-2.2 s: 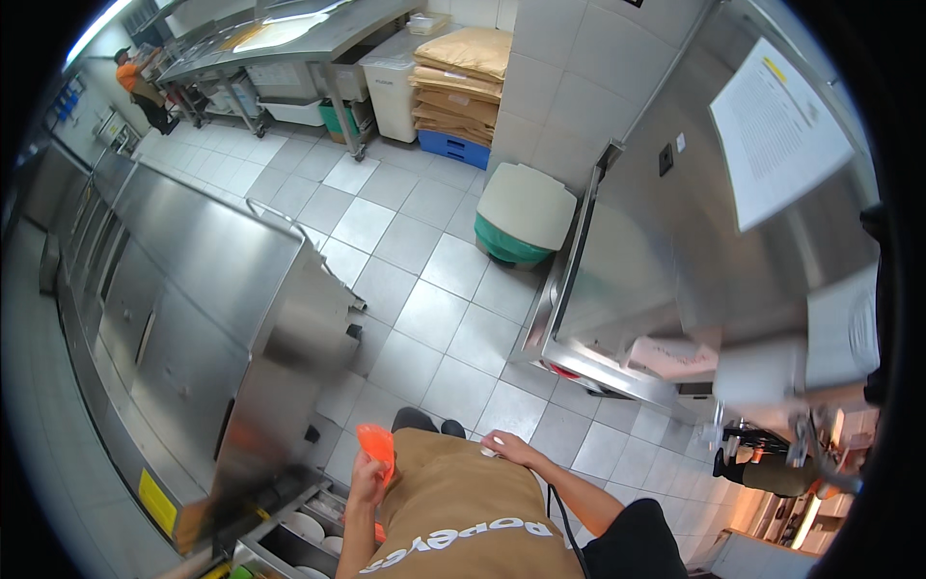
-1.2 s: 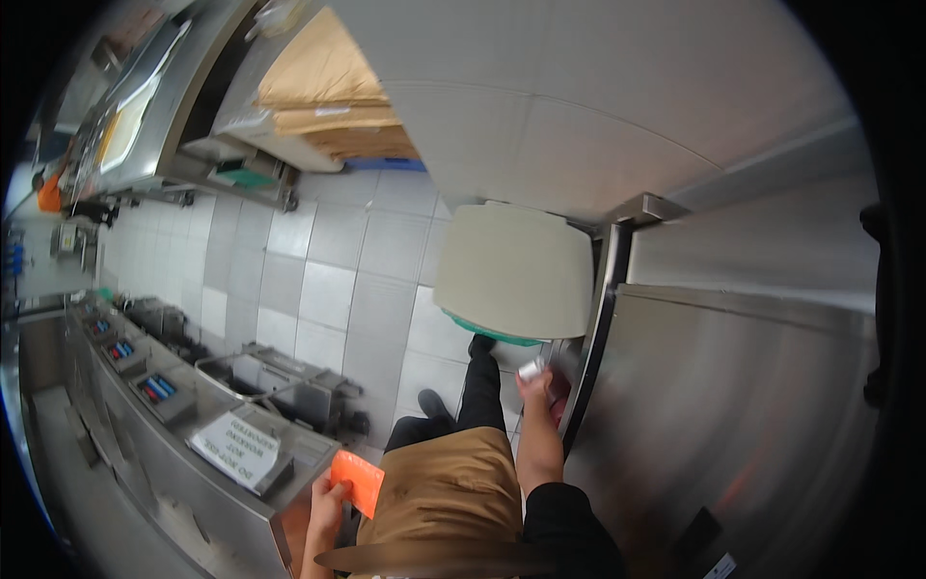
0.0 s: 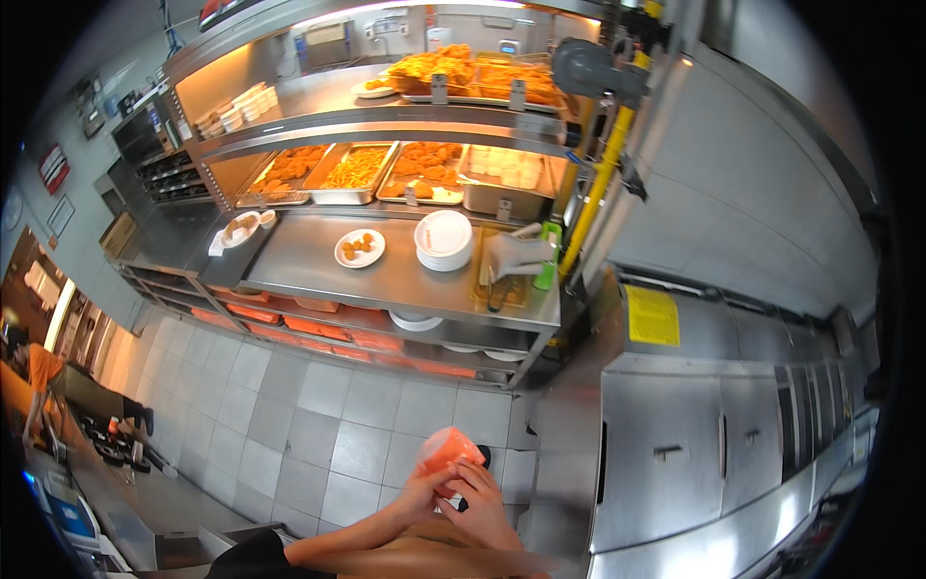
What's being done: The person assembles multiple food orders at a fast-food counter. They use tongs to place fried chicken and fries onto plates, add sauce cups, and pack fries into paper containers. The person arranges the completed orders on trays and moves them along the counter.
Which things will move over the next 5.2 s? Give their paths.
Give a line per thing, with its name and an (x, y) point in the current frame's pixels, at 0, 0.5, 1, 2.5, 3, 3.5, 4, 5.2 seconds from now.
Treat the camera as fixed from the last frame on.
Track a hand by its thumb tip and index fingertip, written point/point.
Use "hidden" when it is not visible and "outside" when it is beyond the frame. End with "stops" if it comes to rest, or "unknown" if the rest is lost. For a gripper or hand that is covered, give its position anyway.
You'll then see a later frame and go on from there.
orange paper fry carton: (449, 457) (352, 348) (353, 274) (307, 223) (302, 224) (324, 210) (326, 198) (330, 186)
white plastic fry scoop: (519, 256) (510, 245) (529, 267) (361, 214) (362, 200) (346, 192) (347, 188) (355, 183)
portion of french fries: hidden hidden hidden hidden (370, 192) (352, 188) (351, 187) (343, 181)
left hand: (452, 468)/(457, 455) (355, 346)/(353, 342) (348, 270)/(354, 268) (304, 222)/(314, 219) (297, 226)/(301, 226) (320, 212)/(324, 213) (325, 197)/(329, 197) (323, 188)/(339, 184)
right hand: (448, 493)/(451, 481) (535, 265)/(536, 260) (541, 241)/(534, 241) (372, 206)/(378, 205) (374, 199)/(378, 195) (361, 185)/(365, 182) (361, 181)/(363, 181) (366, 175)/(365, 179)

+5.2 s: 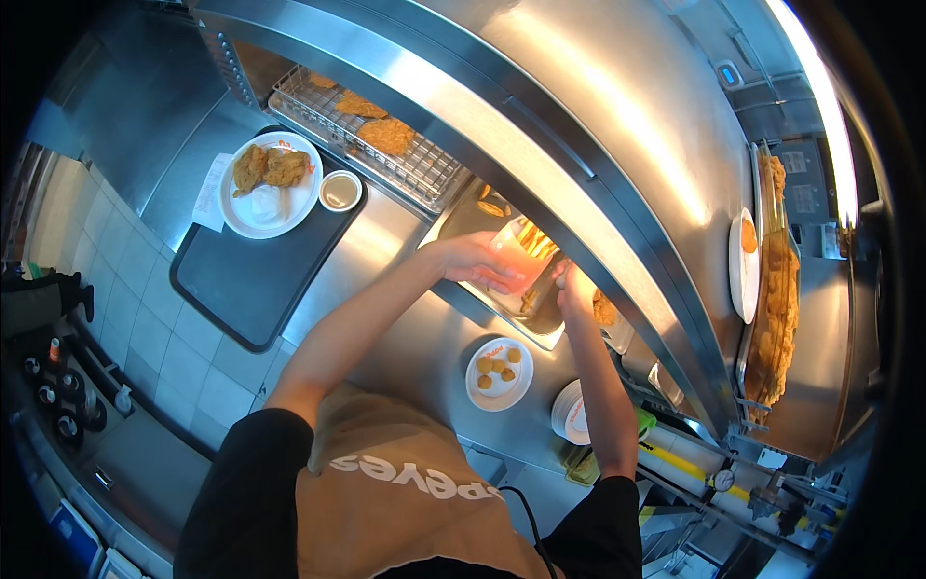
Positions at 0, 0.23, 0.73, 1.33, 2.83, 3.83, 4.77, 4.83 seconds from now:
orange paper fry carton: (519, 261) (521, 251) (516, 252) (515, 255) (527, 304) (518, 347) (484, 397) (479, 393)
white plastic fry scoop: (544, 243) (545, 238) hidden hidden (611, 434) (629, 439) stops
portion of french fries: (534, 239) (534, 233) (530, 236) (527, 243) (513, 279) (505, 320) (473, 383) (466, 380)
left hand: (512, 279)/(530, 254) (517, 270)/(530, 244) (510, 276)/(526, 248) (518, 268)/(526, 244) (523, 317)/(519, 267) (516, 363)/(515, 315) (482, 403)/(474, 375) (475, 401)/(466, 375)
right hand: (569, 245)/(564, 251) (575, 242)/(568, 246) (576, 241)/(573, 241) (623, 254)/(618, 257) (612, 463)/(605, 455) (629, 461)/(630, 460) (531, 408)/(538, 396) (519, 393)/(525, 379)

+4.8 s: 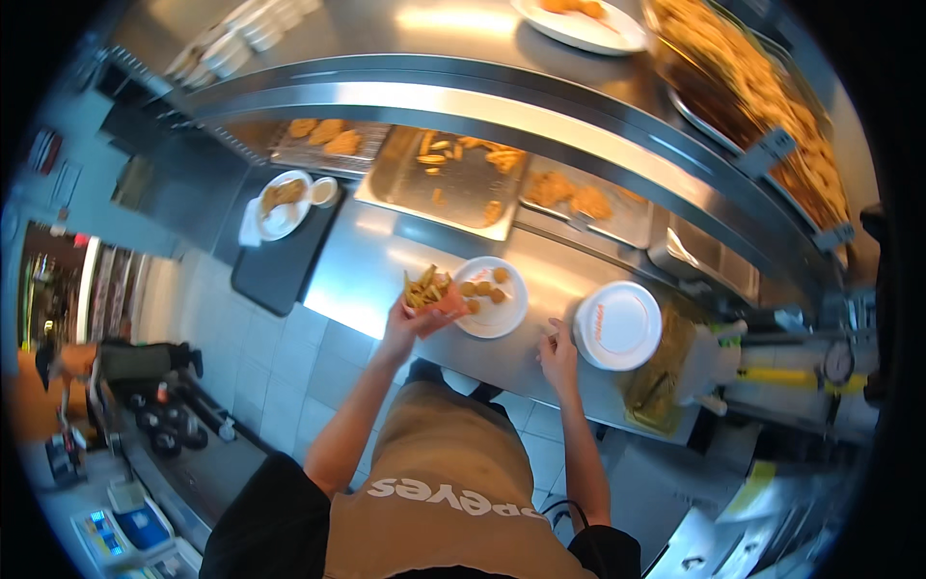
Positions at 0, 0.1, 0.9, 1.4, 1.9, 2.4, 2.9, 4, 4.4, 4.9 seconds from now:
orange paper fry carton: (441, 303) (439, 302) (234, 260) (226, 242) (294, 248) (308, 240) (311, 234) stops
white plate of nuggets: (489, 297) (489, 297) (356, 287) (268, 274) stops
portion of french fries: (424, 288) (420, 290) (223, 259) (215, 241) (281, 246) (293, 231) (297, 226) stops
left hand: (438, 307)/(431, 286) (435, 309)/(428, 290) (238, 273)/(232, 261) (229, 255)/(227, 243) (305, 263)/(301, 256) (290, 306)/(283, 296) (270, 302)/(265, 296) (262, 307)/(264, 304) (255, 317)/(258, 314) (240, 327)/(242, 323)
right hand: (552, 341)/(558, 326) (539, 330)/(545, 314) (401, 300)/(406, 282) (301, 286)/(308, 272) (320, 248)/(319, 242) (334, 231)/(332, 228) (344, 221)/(340, 217) (424, 21)/(426, 17) outside (552, 4)/(567, 15)

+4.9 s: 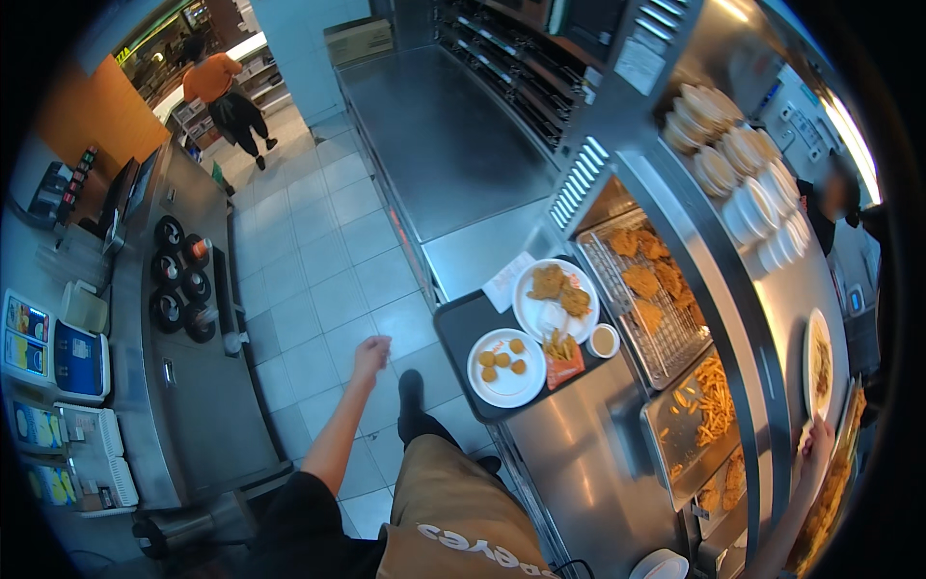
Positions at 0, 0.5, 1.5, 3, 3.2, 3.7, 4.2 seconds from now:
white plate of spaghetti: (817, 368) (784, 414) (646, 528) (595, 427) (595, 427) (606, 407) (612, 414)
brown serving tray: hidden hidden (312, 264) (568, 441) (576, 441) stops
left hand: (386, 344)/(390, 340) (392, 241)/(394, 243) (253, 310)/(254, 304) (511, 512)/(511, 518) (529, 487)/(528, 493) (553, 424)/(552, 417) (573, 578)/(577, 569)
right hand: (821, 415)/(818, 427) (758, 391)/(752, 394) outside (669, 460)/(663, 459) (661, 469)/(661, 465) outside outside

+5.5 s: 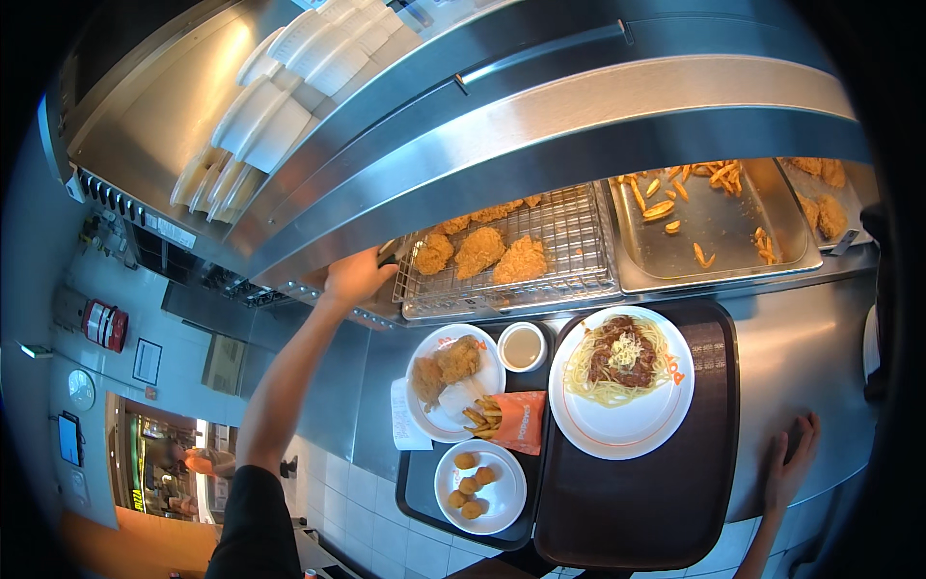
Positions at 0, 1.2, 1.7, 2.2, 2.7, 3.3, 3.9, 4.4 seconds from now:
black-handled metal tongs: (386, 253) (396, 279) (451, 327) (588, 389) (789, 485) hidden hidden hidden
fried chicken piece: hidden hidden (541, 286) (635, 426) (630, 418) stops
small white sauce cup: (297, 47) (297, 47) (297, 47) (297, 47) (297, 47) (297, 47) (332, 49) (329, 14)
left hand: (399, 267)/(383, 241) (408, 269)/(405, 282) (424, 350)/(442, 343) (526, 390)/(547, 365) (730, 566)/(743, 498) (119, 263)/(155, 243) (338, 39)/(318, 32) outside
right hand: (788, 434)/(804, 420) (785, 439)/(802, 419) (784, 439)/(801, 421) (781, 439)/(800, 421) (669, 574)/(727, 526) unknown

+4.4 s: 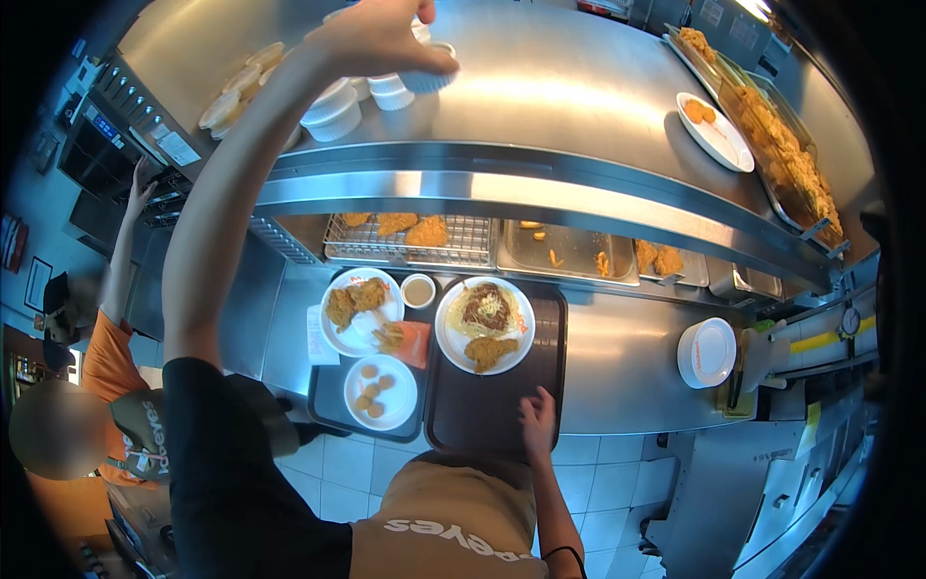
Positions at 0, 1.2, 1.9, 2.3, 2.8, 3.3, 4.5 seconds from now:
orange paper fry carton: (409, 342) (409, 342) (432, 346) (417, 341) (411, 341) (403, 342) (403, 342)
black serving tray: (372, 359) (372, 359) (393, 364) (383, 361) (374, 358) (372, 366) (372, 366)
brown serving tray: (496, 369) (496, 369) (498, 376) (489, 372) (488, 373) (465, 362) (465, 362)
small white sauce cup: (428, 69) (542, 305) stops
portion of french fries: (388, 337) (388, 337) (411, 343) (398, 337) (391, 337) (384, 335) (384, 335)
left hand: (443, 68)/(414, 28) (487, 341)/(480, 342) (322, 414)/(328, 410) (316, 410)/(321, 406) (310, 406)/(315, 406) (295, 368)/(286, 361) (296, 363)/(283, 335)
right hand: (527, 400)/(539, 388) (595, 398)/(595, 380) (573, 399)/(579, 369) (564, 397)/(571, 367) (556, 400)/(562, 370) (536, 378)/(546, 358) (306, 349)/(296, 344)

